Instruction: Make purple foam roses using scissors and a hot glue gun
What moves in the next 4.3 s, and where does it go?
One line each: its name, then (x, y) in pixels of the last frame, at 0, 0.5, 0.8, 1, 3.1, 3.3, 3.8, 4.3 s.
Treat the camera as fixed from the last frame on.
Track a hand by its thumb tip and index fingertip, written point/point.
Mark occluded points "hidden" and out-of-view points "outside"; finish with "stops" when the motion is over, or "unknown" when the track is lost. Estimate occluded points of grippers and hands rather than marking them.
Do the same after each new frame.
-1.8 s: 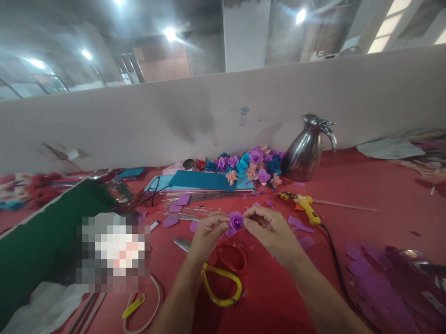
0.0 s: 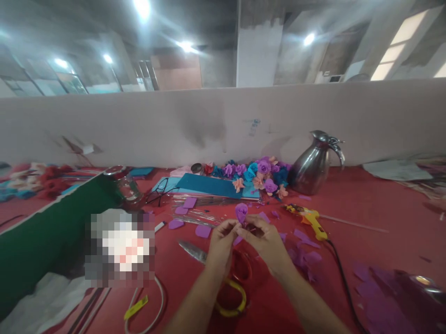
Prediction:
purple foam rose: (241, 213) (244, 212) (242, 214) (242, 213) (223, 202) stops
yellow hot glue gun: (311, 219) (311, 219) (311, 219) (311, 219) hidden (277, 200) (250, 220) (248, 221)
left hand: (244, 228)/(241, 226) (244, 226)/(246, 230) (238, 223)/(236, 221) (239, 224)/(237, 221) (223, 217)/(219, 216) stops

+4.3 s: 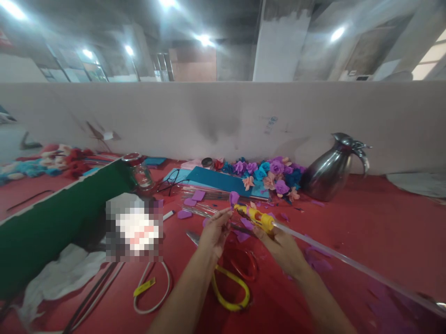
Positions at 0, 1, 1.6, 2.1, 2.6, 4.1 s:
yellow hot glue gun: (259, 218) (261, 219) (262, 217) (268, 214) (264, 216) hidden
right hand: (255, 228)/(259, 242) (256, 226)/(255, 232) (258, 225)/(258, 233) (262, 221)/(267, 237) (258, 223)/(259, 235) unknown

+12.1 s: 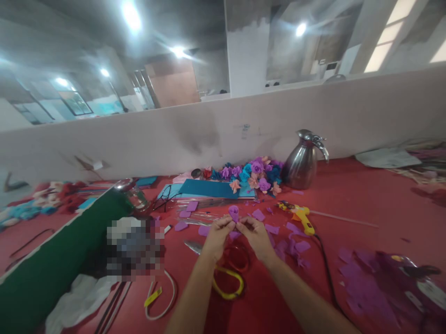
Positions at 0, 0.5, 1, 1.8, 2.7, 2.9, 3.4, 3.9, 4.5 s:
purple foam rose: (233, 212) (230, 215) (238, 216) (236, 218) (229, 211) (230, 212) (230, 210) (234, 211) (199, 205)
left hand: (237, 224)/(238, 224) (234, 222)/(236, 220) (238, 225)/(239, 220) (233, 221)/(237, 221) (231, 219)/(233, 218) (231, 220)/(232, 217) (232, 220)/(232, 220) (234, 221)/(233, 221) (206, 212)/(202, 214)
right hand: (236, 225)/(237, 228) (237, 224)/(240, 221) (236, 226)/(237, 221) (238, 209)/(236, 210) (245, 210)/(240, 218) (230, 221)/(229, 225) (232, 221)/(232, 217) (233, 220)/(231, 218) (239, 228)/(235, 225)

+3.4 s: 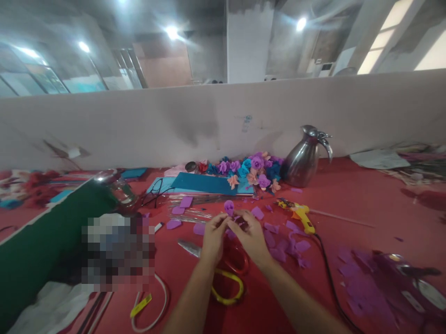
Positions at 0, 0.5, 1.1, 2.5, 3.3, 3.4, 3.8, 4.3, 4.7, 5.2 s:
purple foam rose: (229, 208) (234, 209) (195, 202) (206, 203) (239, 210) (239, 211) (245, 213) (237, 210) (245, 213) (249, 218)
left hand: (232, 219)/(232, 219) (234, 220)/(233, 220) (203, 210)/(198, 211) (215, 213)/(210, 215) (246, 225)/(243, 229) (247, 224)/(243, 228) (254, 227)/(249, 229) (245, 223)/(241, 223) (250, 225)/(248, 226) (251, 233)/(248, 229)
right hand: (232, 220)/(232, 215) (233, 219)/(231, 216) (238, 227)/(233, 223) (322, 227)/(315, 222) (256, 222)/(251, 226) (263, 220)/(258, 224) (259, 226)/(253, 228) (273, 220)/(270, 230) (253, 232)/(250, 227) (251, 230)/(249, 228)

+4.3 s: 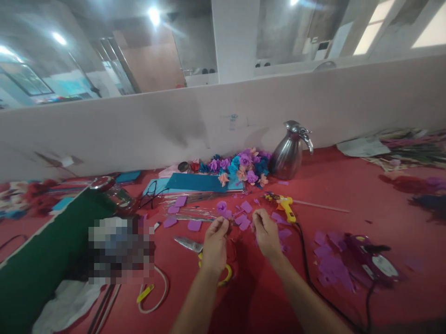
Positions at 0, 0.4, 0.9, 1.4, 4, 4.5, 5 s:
purple foam rose: (222, 209) (229, 211) (233, 216) (233, 219) (232, 217) (228, 220) (224, 216)
left hand: (228, 220)/(226, 220) (233, 222)/(232, 222) (234, 228)/(233, 224) (235, 230)/(235, 224) unknown
right hand: (254, 215)/(252, 224) (235, 227)/(234, 224) (234, 226)/(233, 224) (234, 229)/(233, 226) (235, 226)/(234, 223) (232, 230)/(232, 233) (230, 229)/(225, 227)

